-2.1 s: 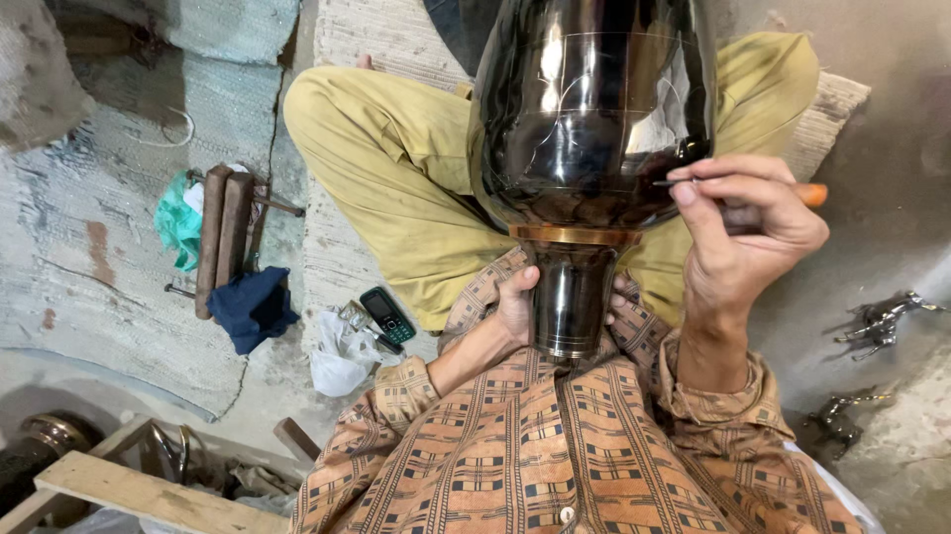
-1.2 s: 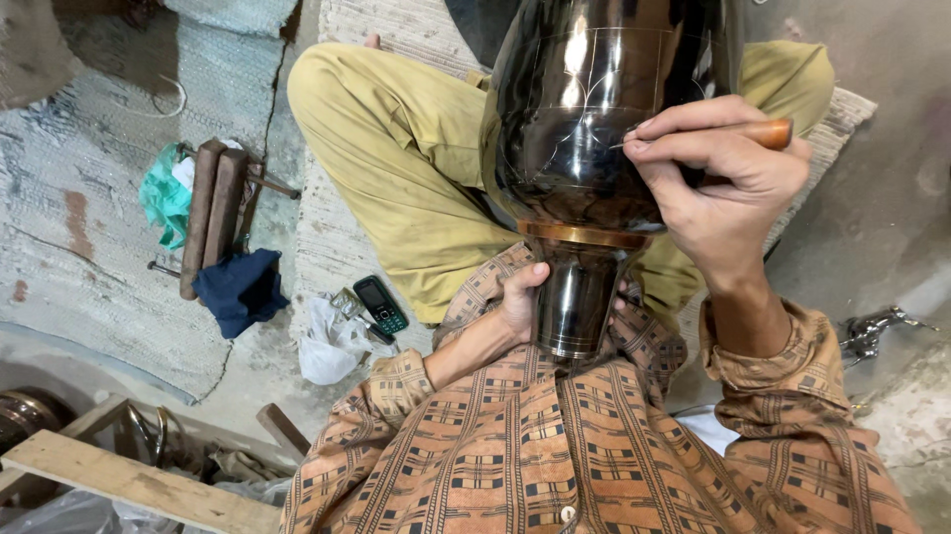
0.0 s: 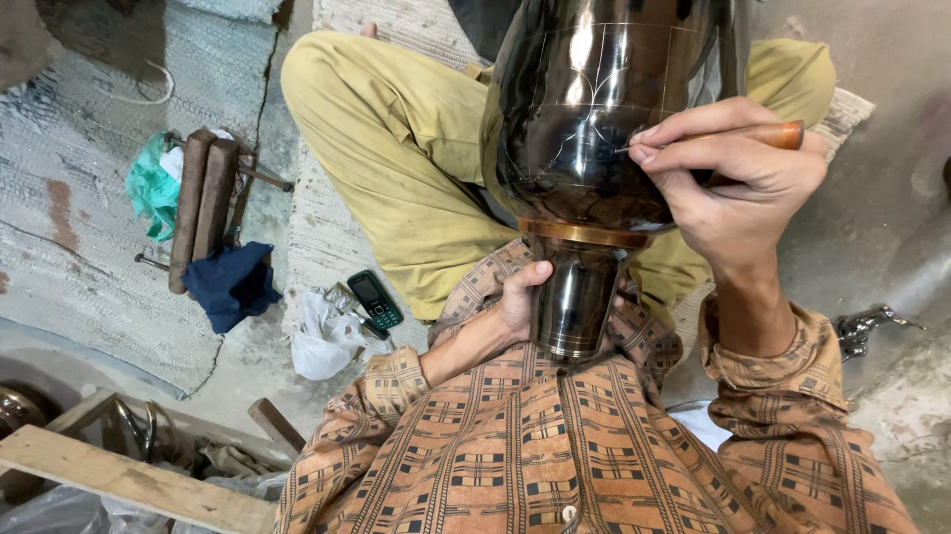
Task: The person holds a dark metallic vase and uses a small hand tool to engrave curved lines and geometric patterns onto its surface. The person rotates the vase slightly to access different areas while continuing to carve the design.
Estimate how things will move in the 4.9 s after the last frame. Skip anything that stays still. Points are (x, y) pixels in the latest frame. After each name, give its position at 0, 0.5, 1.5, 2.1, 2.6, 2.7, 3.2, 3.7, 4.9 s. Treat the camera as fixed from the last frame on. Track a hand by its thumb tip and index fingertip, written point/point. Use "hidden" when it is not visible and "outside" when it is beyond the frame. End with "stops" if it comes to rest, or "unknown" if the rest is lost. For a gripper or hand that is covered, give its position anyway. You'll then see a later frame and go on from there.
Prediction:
engraving tool with orange handle: (713, 141) (714, 138) (718, 143) (727, 157) (735, 166) (734, 167) (759, 189) (763, 187) (774, 203)
right hand: (635, 139)/(644, 152) (638, 141)/(649, 151) (655, 153)/(658, 163) (668, 168)/(672, 180) (672, 173)/(680, 190) (672, 178)/(681, 192) (710, 172)/(728, 187) (708, 163)/(725, 180) (722, 177)/(740, 198)

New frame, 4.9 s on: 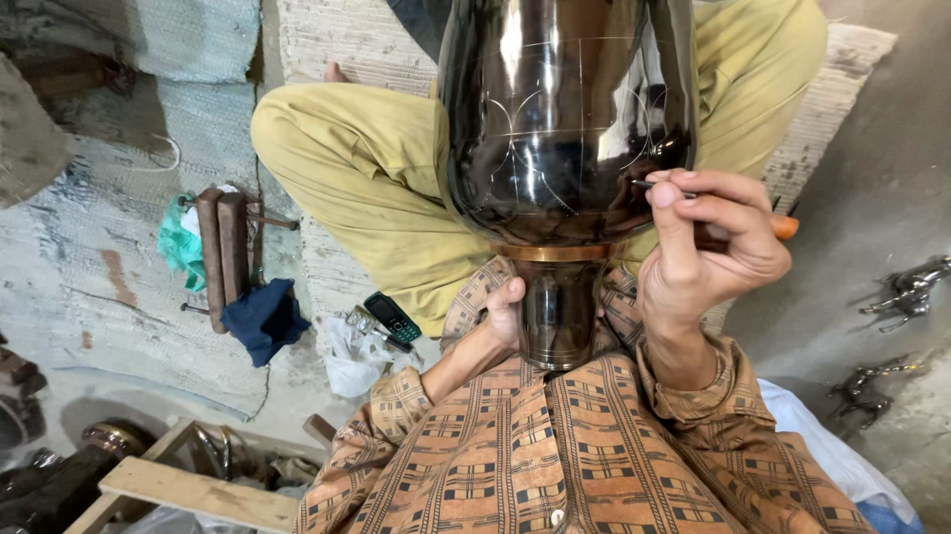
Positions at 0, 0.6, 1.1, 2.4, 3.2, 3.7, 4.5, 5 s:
engraving tool with orange handle: (716, 205) (710, 197) (709, 198) (701, 223) (677, 238) (663, 248) (717, 254) (754, 224)
left hand: (518, 283)/(590, 276) (519, 285)/(595, 270) (521, 283)/(595, 271) (526, 281)/(596, 273) (526, 284)/(587, 277) (530, 281)/(574, 280) (530, 294)/(569, 273) (521, 294)/(617, 286)
right hand: (659, 183)/(680, 204) (643, 175)/(665, 197) (644, 177)/(665, 199) (644, 195)/(658, 219) (620, 211)/(634, 237) (605, 219)/(616, 245) (666, 233)/(675, 256) (697, 214)/(720, 227)

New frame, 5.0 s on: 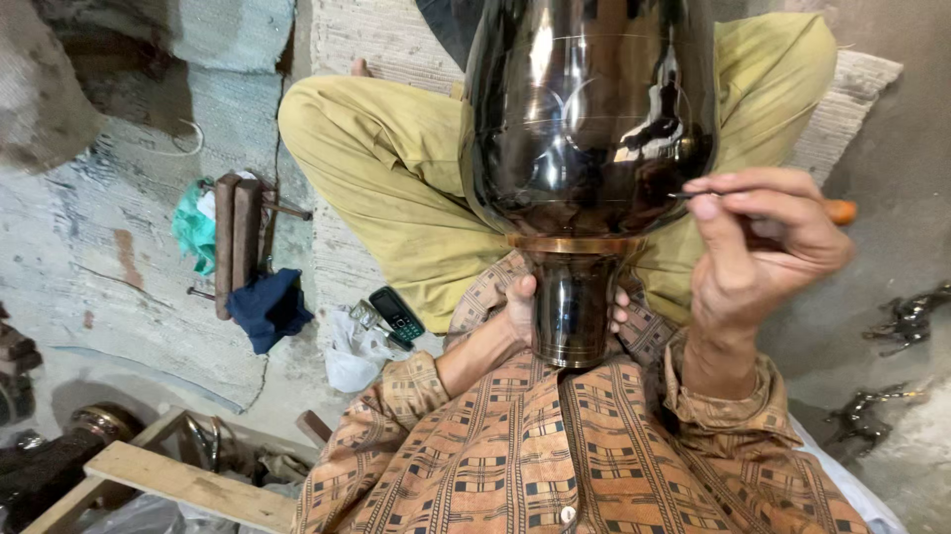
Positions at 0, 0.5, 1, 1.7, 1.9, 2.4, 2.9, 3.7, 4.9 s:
engraving tool with orange handle: (762, 203) (683, 154) (672, 150) (673, 146) (671, 143) (674, 142) (679, 144) (700, 160) (737, 178)
left hand: (527, 280)/(622, 278) (526, 269)/(607, 263) stops
right hand: (707, 195)/(729, 206) (614, 157)/(630, 161) (601, 147)/(613, 156) (602, 152)/(614, 164) (602, 153)/(614, 163) (609, 154)/(619, 164) (617, 162)/(626, 176) (639, 176)/(648, 188) (678, 160)/(700, 174)

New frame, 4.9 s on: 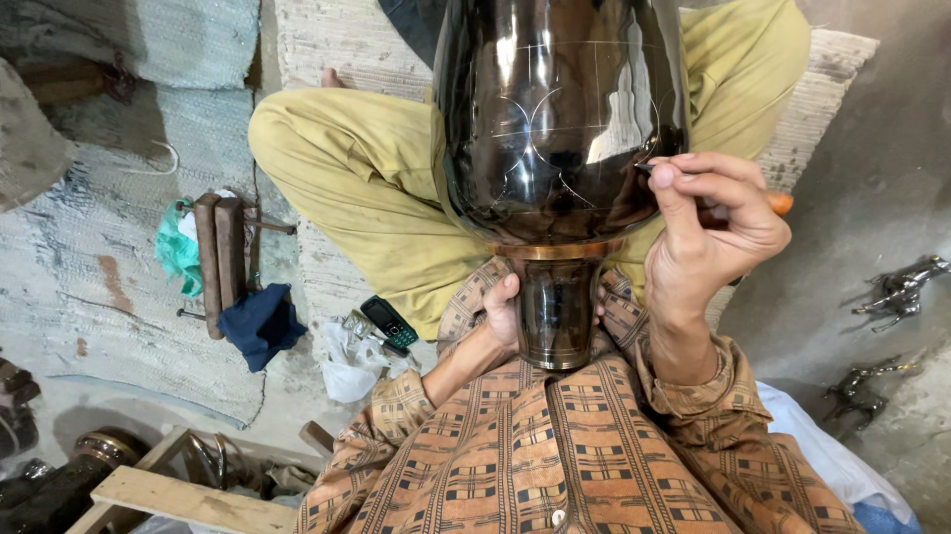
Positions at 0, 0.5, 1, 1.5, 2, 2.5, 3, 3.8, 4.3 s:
engraving tool with orange handle: (716, 185) (711, 188) (707, 195) (702, 204) (700, 211) (691, 222) (675, 235) (768, 234) (758, 234)
left hand: (508, 277)/(592, 271) (507, 275)/(592, 268) (509, 275)/(592, 268) (512, 275)/(593, 267) (513, 274)/(593, 268) (516, 275)/(592, 271) (516, 275)/(586, 276) (542, 306)/(563, 268) (513, 303)/(598, 287)
right hand: (656, 168)/(678, 182) (652, 168)/(673, 181) (652, 175)/(670, 192) (648, 180)/(665, 199) (642, 185)/(663, 206) (634, 195)/(652, 219) (617, 206)/(629, 228) (721, 216)/(742, 232) (707, 216)/(731, 232)

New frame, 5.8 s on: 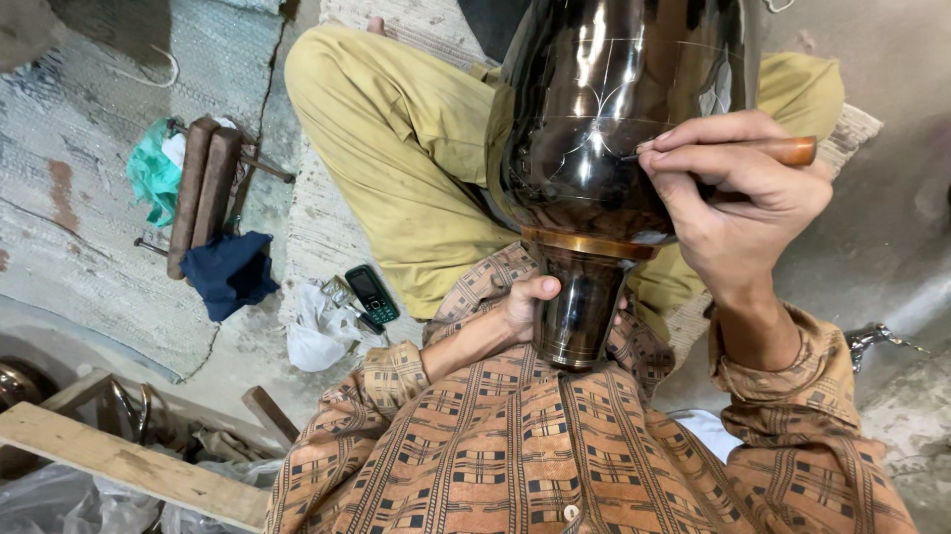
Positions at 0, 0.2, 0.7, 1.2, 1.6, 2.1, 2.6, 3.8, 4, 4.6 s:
engraving tool with orange handle: (721, 150) (720, 152) (718, 153) (717, 157) (716, 156) (718, 159) (728, 170) (765, 195) stops
right hand: (649, 145)/(658, 148) (648, 148)/(657, 155) (645, 151)/(654, 158) (645, 159)/(654, 166) (644, 156)/(652, 166) (654, 167)/(656, 177) (671, 184)/(675, 191) (707, 171)/(728, 182) (705, 167)/(728, 178) (702, 172)/(723, 186)

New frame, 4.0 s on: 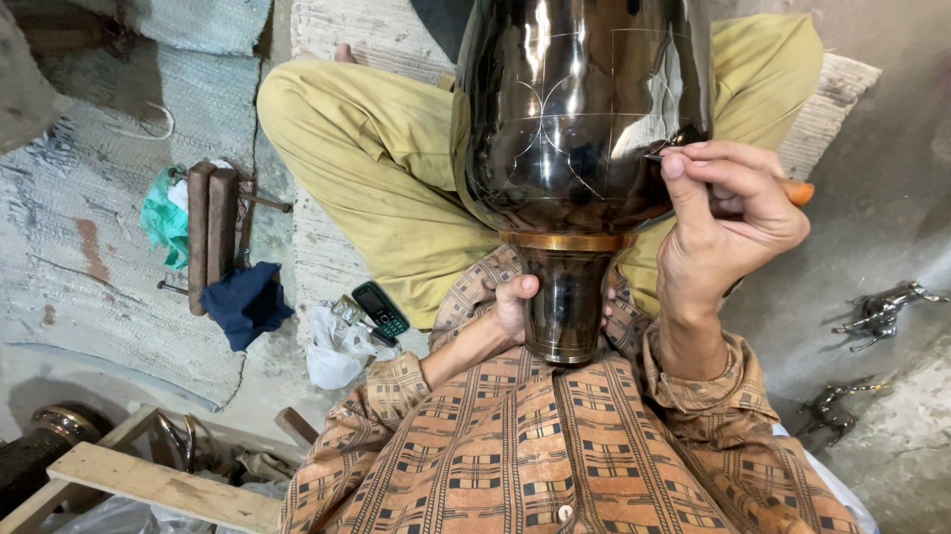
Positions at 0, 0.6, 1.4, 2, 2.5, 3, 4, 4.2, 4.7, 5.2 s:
engraving tool with orange handle: (730, 175) (729, 179) (719, 193) (708, 207) (693, 219) (677, 230) (771, 213) (759, 201) (703, 149) (697, 144)
left hand: (530, 282)/(604, 270) (532, 281)/(604, 267) (535, 279)/(605, 269) (536, 276)/(607, 272) (538, 275)/(605, 271) (537, 276)/(600, 278) (510, 283)/(600, 280) (524, 285)/(611, 278) (540, 273)/(590, 278) (544, 274)/(583, 282)
right hand: (667, 155)/(691, 164) (665, 160)/(686, 172) (659, 169)/(676, 184) (649, 178)/(665, 199) (636, 188)/(649, 209) (622, 199)/(634, 217) (718, 192)/(741, 208) (704, 184)/(733, 194) (639, 150)/(655, 148) (626, 139)/(640, 145)

